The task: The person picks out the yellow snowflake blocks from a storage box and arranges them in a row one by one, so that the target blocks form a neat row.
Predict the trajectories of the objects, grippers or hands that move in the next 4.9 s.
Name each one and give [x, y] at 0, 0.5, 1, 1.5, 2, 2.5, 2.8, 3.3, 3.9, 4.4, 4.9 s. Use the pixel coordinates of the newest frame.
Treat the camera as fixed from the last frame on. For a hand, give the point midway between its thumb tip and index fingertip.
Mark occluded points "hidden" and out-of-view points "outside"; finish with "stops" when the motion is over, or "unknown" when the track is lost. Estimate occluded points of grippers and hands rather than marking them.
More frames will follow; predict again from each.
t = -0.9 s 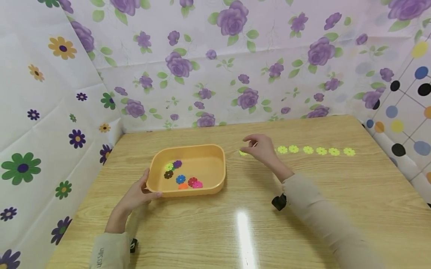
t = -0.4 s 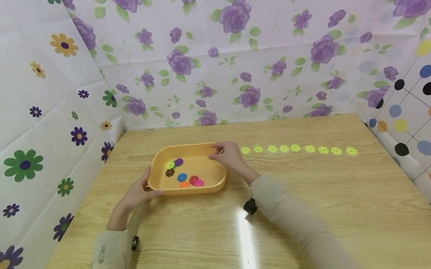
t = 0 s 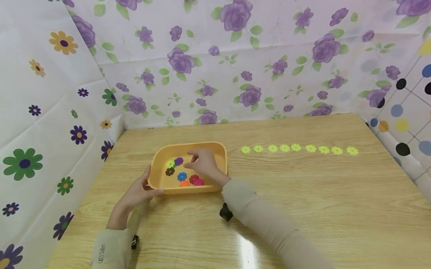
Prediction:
yellow snowflake block: [170, 164] [170, 164] [170, 164] [171, 165] [171, 167] [171, 166] [171, 164] [175, 160] [186, 155] [210, 153] [246, 148]
right hand: [184, 158] [171, 162] [169, 163] [170, 166] [171, 166] [170, 167] [170, 164] [174, 160] [185, 155] [207, 154] [242, 148]

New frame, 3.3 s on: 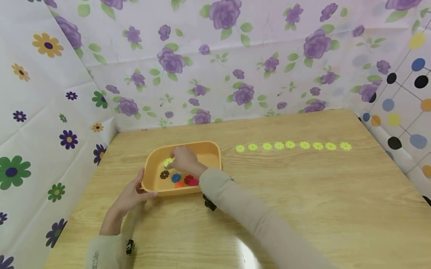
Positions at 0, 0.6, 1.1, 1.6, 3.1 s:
yellow snowflake block: [168, 162] [179, 156] [203, 154] [239, 148] [351, 141]
right hand: [168, 162] [178, 157] [201, 154] [236, 148] [343, 141]

